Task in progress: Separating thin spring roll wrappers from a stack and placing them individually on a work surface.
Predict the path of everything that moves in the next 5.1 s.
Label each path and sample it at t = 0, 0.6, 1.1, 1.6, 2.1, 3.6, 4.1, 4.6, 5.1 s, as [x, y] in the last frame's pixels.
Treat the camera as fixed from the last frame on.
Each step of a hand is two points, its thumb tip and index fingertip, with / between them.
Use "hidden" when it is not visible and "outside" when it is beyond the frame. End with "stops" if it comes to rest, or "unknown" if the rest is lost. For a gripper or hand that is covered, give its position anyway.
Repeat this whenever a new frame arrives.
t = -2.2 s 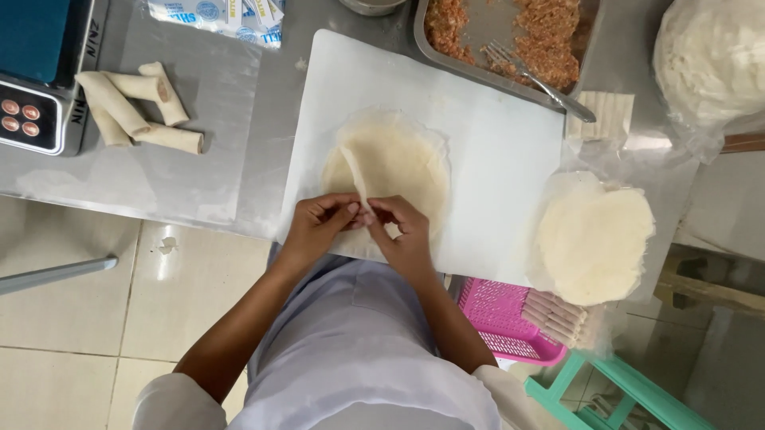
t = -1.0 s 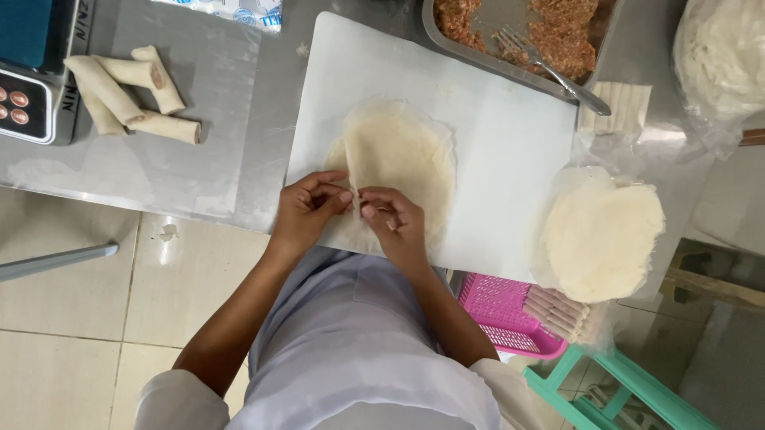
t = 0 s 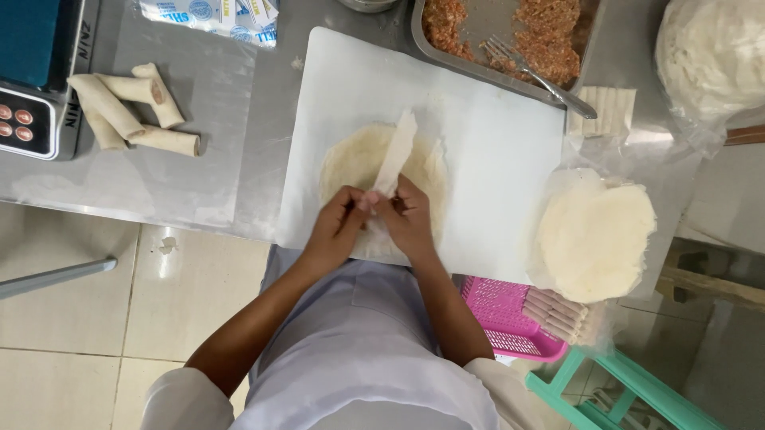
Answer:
thin round spring roll wrapper: [380, 189] [380, 189] [380, 189] [380, 189] [380, 189] [380, 189] [380, 189] [380, 189] [415, 206]
thin spring roll wrapper with small holes: [398, 173] [380, 199] [377, 207] [372, 216] [364, 213] [357, 172] [248, 136] [458, 200] [599, 237]
thin round spring roll wrapper: hidden hidden hidden hidden hidden [408, 171] [499, 183] [599, 236] hidden
left hand: [359, 200]/[366, 203] [339, 189]/[347, 176] [334, 197]/[340, 200] [339, 186]/[346, 181] [319, 189]/[327, 172] [306, 177]/[316, 177] [181, 124]/[180, 127] [389, 225]/[400, 190] [366, 200]/[373, 191]
right hand: [369, 193]/[379, 197] [397, 182]/[393, 182] [386, 179]/[386, 174] [413, 181]/[408, 180] [396, 181]/[396, 185] [435, 159]/[424, 172] [560, 180]/[552, 168] [506, 207]/[525, 204] [474, 214]/[522, 193]

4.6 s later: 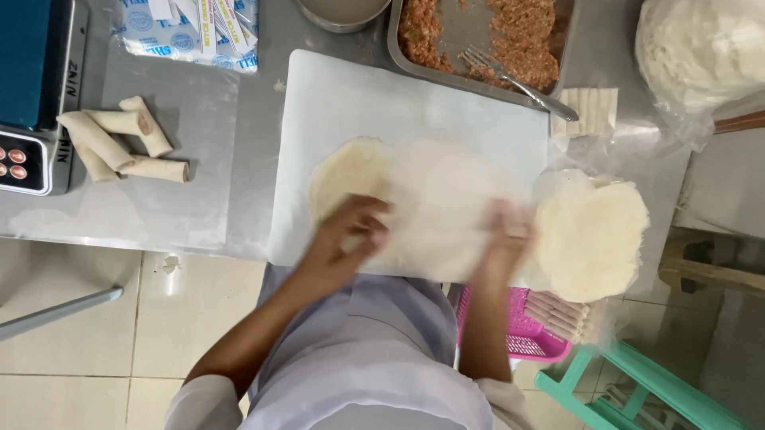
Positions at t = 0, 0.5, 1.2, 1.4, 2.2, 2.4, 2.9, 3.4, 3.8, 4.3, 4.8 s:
thin round spring roll wrapper: [365, 201] [404, 216] [409, 182] [420, 180] [430, 177] [432, 180] [434, 179] [430, 184] [413, 196] [403, 174] [390, 224]
thin spring roll wrapper with small holes: [445, 209] [588, 241] stops
left hand: [376, 237]/[385, 203] [357, 212]/[363, 203] [345, 184]/[356, 176] [368, 184]/[369, 172] [386, 196]/[389, 205] [389, 199]/[387, 207] [390, 200]/[401, 199] [378, 198]/[383, 207] [387, 211]/[394, 211] [397, 237]/[381, 176] [374, 213]/[381, 212]
right hand: [496, 212]/[515, 208] [465, 221]/[510, 197] [434, 195]/[461, 165] [374, 202]/[380, 185] [404, 190]/[396, 199] [402, 193]/[396, 201] [398, 201]/[400, 208] [407, 195]/[414, 212] [397, 206]/[417, 174] [396, 227]/[395, 230] [400, 202]/[399, 200]

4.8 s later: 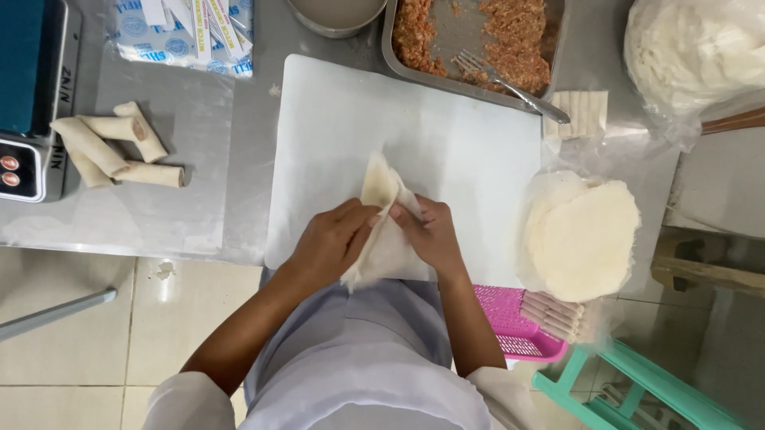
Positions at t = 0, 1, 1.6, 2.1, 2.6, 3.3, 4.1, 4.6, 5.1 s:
thin round spring roll wrapper: [386, 227] [382, 236] [373, 252] [366, 240] [337, 239] [270, 193] [396, 233] [413, 182] [420, 178]
thin round spring roll wrapper: hidden hidden hidden hidden [412, 209] [574, 241] [579, 237] stops
left hand: [370, 215]/[377, 214] [378, 229]/[381, 219] [363, 219]/[361, 208] [354, 212]/[364, 203] [315, 187]/[324, 193] [224, 169]/[240, 179] [303, 175]/[346, 173] [351, 195]/[349, 174] [377, 200]/[381, 185]
right hand: [395, 204]/[395, 202] [397, 239]/[409, 198] [378, 207]/[386, 197] [397, 195]/[400, 195] [440, 185]/[434, 196] [625, 250]/[643, 248] [445, 217]/[450, 198] [361, 220]/[372, 196] [375, 208]/[382, 198]

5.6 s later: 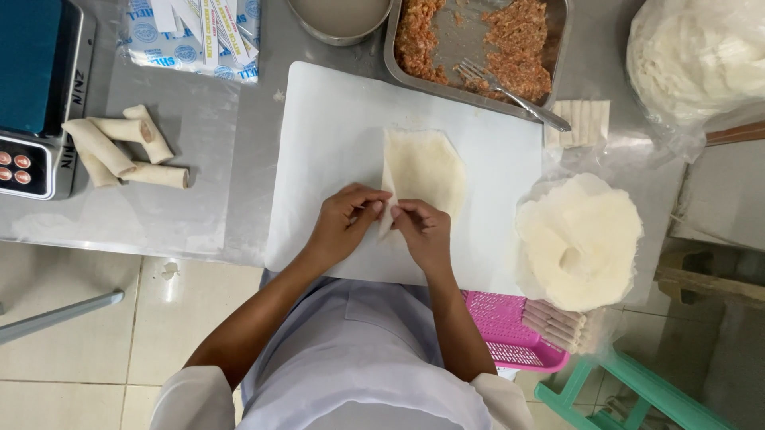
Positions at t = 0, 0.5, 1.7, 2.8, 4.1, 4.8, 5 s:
thin round spring roll wrapper: [423, 179] [427, 179] [423, 185] [402, 190] [393, 240] [395, 239] [390, 225]
left hand: [380, 204]/[390, 196] [392, 222]/[387, 217] [403, 226]/[397, 201] [367, 198]/[370, 194] [385, 207]/[386, 189] [382, 206]/[388, 194] [356, 190]/[364, 185]
right hand: [391, 209]/[389, 206] [395, 216]/[391, 217] [400, 217]/[405, 217] [409, 200]/[404, 201] [413, 216]/[403, 214] [410, 213]/[406, 200] [434, 206]/[424, 199]

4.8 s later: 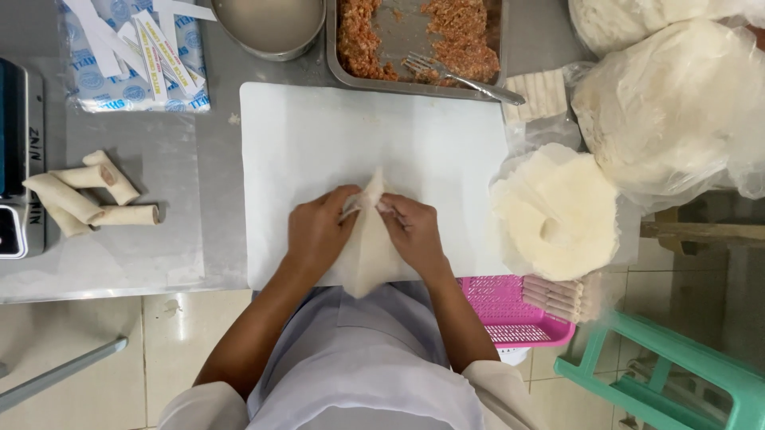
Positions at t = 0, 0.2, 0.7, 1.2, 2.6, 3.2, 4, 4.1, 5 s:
thin round spring roll wrapper: [371, 239] [363, 225] [367, 255] [371, 244] [399, 230] [409, 210] [415, 212] [402, 210] [347, 204]
thin round spring roll wrapper: hidden hidden hidden hidden [320, 222] [301, 217] [555, 217] stops
left hand: [353, 208]/[356, 196] [324, 197]/[330, 191] [353, 210]/[358, 197] [367, 224]/[354, 191] [251, 175]/[262, 175] [317, 258]/[336, 244] [331, 237]/[332, 213] [346, 240]/[347, 217] [287, 224]/[298, 208]
right hand: [381, 211]/[374, 199] [404, 200]/[393, 195] [381, 218]/[373, 218] [379, 202]/[375, 217] [443, 199]/[438, 212] [392, 244]/[425, 186] [437, 199]/[454, 195] [428, 194]/[434, 197] [354, 215]/[342, 197]

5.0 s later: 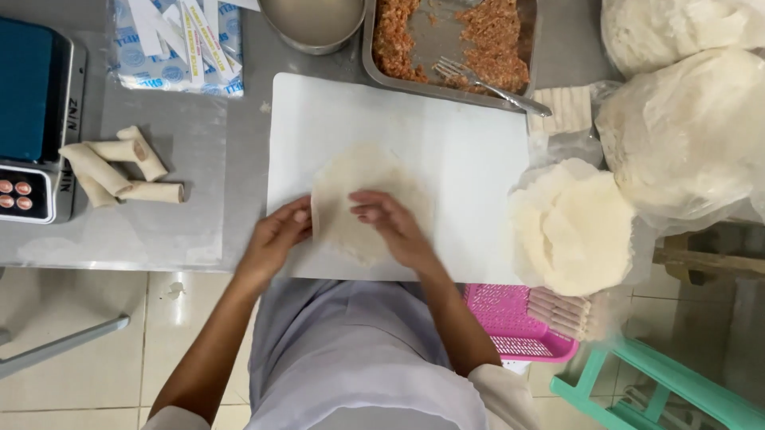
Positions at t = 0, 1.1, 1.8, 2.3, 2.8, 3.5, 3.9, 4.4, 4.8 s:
thin round spring roll wrapper: [368, 201] [372, 193] [375, 194] [359, 192] [350, 192] [361, 181] [363, 177] stops
left hand: [307, 215]/[318, 201] [329, 223]/[329, 212] [334, 228]/[334, 222] [330, 214]/[326, 193] [303, 215]/[300, 197] [330, 227]/[331, 218] [345, 211]/[334, 197] [353, 215]/[345, 197] [345, 217]/[346, 199]
right hand: [375, 211]/[363, 193] [335, 231]/[334, 222] [345, 217]/[339, 224] [362, 220]/[360, 224] [427, 198]/[435, 185] [339, 228]/[335, 223] [352, 199]/[345, 201] [360, 203]/[357, 210] [361, 204]/[353, 204]

